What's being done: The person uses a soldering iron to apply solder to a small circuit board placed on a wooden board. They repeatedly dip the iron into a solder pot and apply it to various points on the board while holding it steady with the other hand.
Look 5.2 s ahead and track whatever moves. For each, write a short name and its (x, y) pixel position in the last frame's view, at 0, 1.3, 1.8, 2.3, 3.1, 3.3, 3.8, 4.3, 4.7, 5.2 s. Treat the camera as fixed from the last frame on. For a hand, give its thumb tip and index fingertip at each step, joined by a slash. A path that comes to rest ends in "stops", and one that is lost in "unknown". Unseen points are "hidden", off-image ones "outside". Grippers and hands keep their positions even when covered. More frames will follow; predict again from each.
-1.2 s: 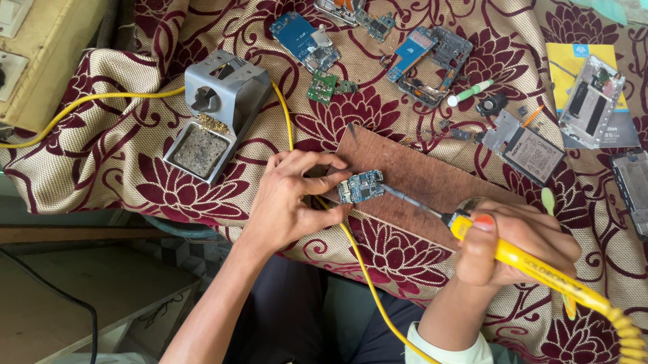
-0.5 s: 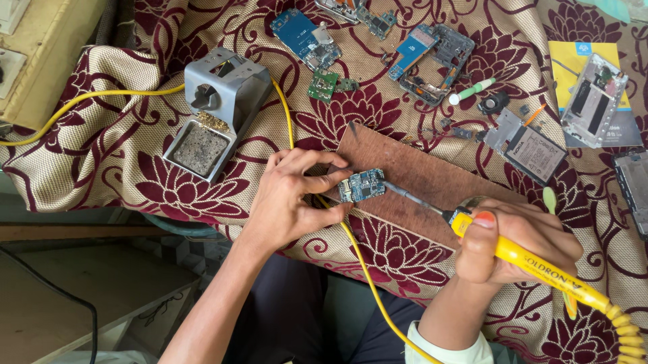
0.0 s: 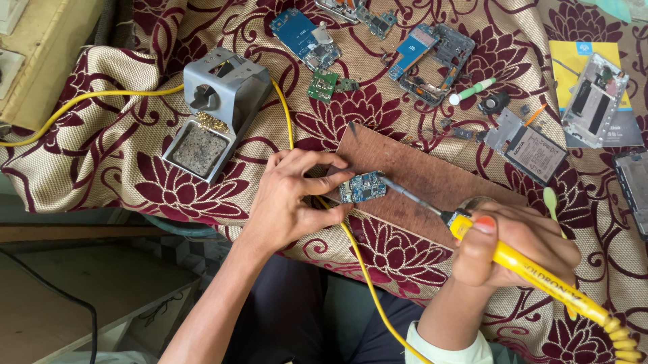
yellow soldering iron: (504, 254) (504, 254) (502, 253) (545, 276) (527, 264) (521, 261) (559, 276) (532, 254) (534, 260) outside
left hand: (344, 216)/(347, 183) (344, 217)/(348, 182) (345, 216)/(348, 183) (344, 217)/(347, 184) (344, 214)/(349, 181) (343, 213)/(348, 181) (359, 220)/(337, 187) (346, 208)/(340, 174) (339, 211)/(337, 180) (344, 200)/(340, 169)
right hand: (494, 223)/(486, 215) (488, 217)/(483, 209) (486, 216)/(480, 209) (529, 248)/(540, 244) (513, 231)/(514, 231) (502, 231)/(500, 228) (546, 243)/(554, 238) (516, 222)/(526, 220) (518, 234)/(520, 230) (641, 280)/(628, 278)

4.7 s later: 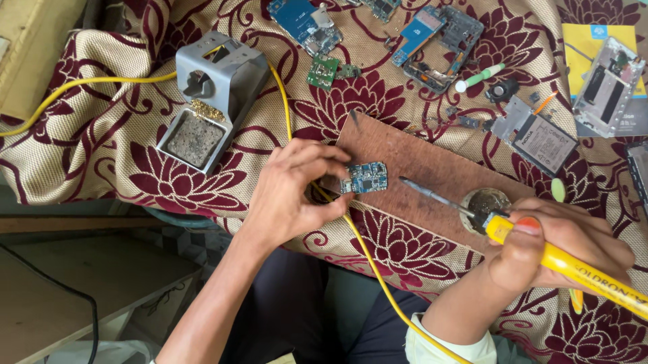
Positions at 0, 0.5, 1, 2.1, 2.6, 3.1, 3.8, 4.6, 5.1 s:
yellow soldering iron: (549, 256) outside outside (527, 254) stops
small blue circuit board: (363, 178) (368, 172) (354, 163) (361, 178) stops
left hand: (344, 202)/(343, 170) (350, 191)/(346, 158) (344, 190)/(346, 151) (342, 202)/(353, 169) stops
right hand: (534, 229)/(535, 225) outside/(647, 275) (637, 250)/(625, 248) (509, 219)/(511, 216) (502, 214)/(501, 210) (501, 214)/(502, 206) (504, 208)/(511, 211) (505, 214)/(516, 211) (508, 218)/(509, 205)

